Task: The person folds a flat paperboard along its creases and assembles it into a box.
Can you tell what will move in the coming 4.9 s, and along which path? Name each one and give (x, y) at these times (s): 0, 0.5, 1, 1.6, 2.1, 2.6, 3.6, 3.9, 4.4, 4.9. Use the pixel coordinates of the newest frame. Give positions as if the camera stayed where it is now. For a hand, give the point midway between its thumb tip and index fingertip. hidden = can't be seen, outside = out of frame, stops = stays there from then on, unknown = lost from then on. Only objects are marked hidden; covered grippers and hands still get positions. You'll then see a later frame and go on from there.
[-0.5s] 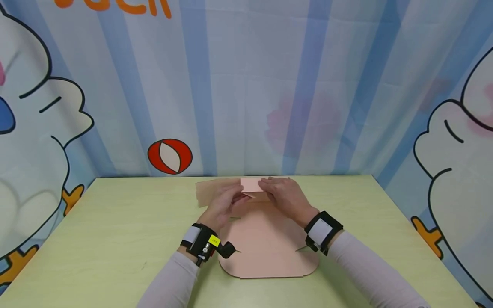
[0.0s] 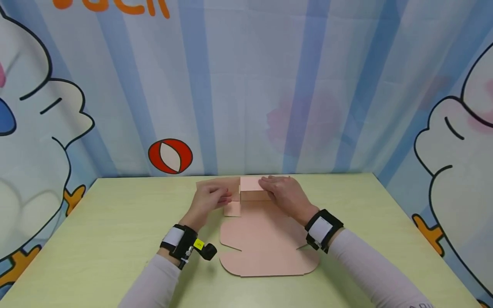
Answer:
left hand: (230, 186) (223, 202) (228, 201) (235, 195) (240, 196) (244, 204) (245, 205) (242, 204) (234, 188) (223, 175)

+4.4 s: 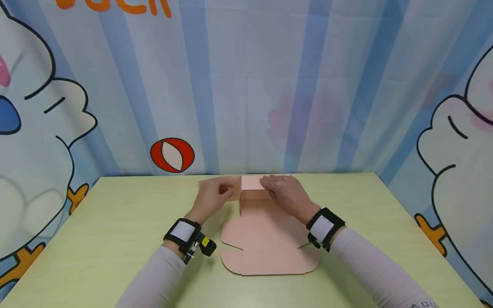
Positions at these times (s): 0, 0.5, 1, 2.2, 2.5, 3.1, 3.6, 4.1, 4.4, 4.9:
left hand: (236, 187) (224, 174) (223, 180) (233, 188) (236, 193) (244, 192) (242, 190) (244, 192) stops

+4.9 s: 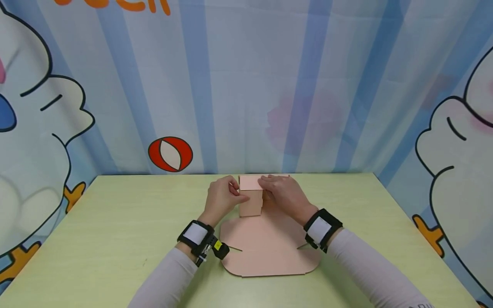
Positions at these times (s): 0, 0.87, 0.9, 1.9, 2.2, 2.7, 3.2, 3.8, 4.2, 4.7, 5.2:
pink paperboard box: (265, 226) (266, 226) (266, 226) (265, 226) (265, 226) (266, 226) (266, 226) (266, 226) (267, 227) (266, 226) (261, 208)
left hand: (244, 192) (243, 190) (243, 190) (243, 185) (243, 184) (243, 184) (243, 185) (244, 180) (256, 185) (250, 185) (234, 180)
right hand: (260, 184) (259, 183) (259, 183) (260, 183) (260, 183) (260, 183) (260, 183) (260, 183) (261, 183) (272, 183) (283, 182)

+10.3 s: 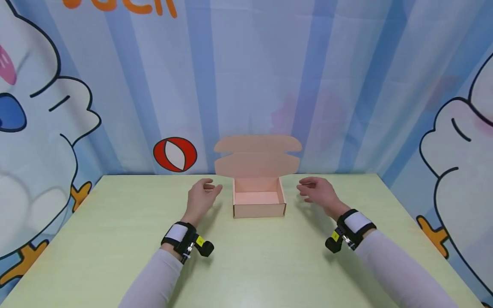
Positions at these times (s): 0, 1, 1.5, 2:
left hand: (220, 180) (229, 165) (233, 166) (237, 166)
right hand: (294, 181) (289, 163) (285, 163) (280, 164)

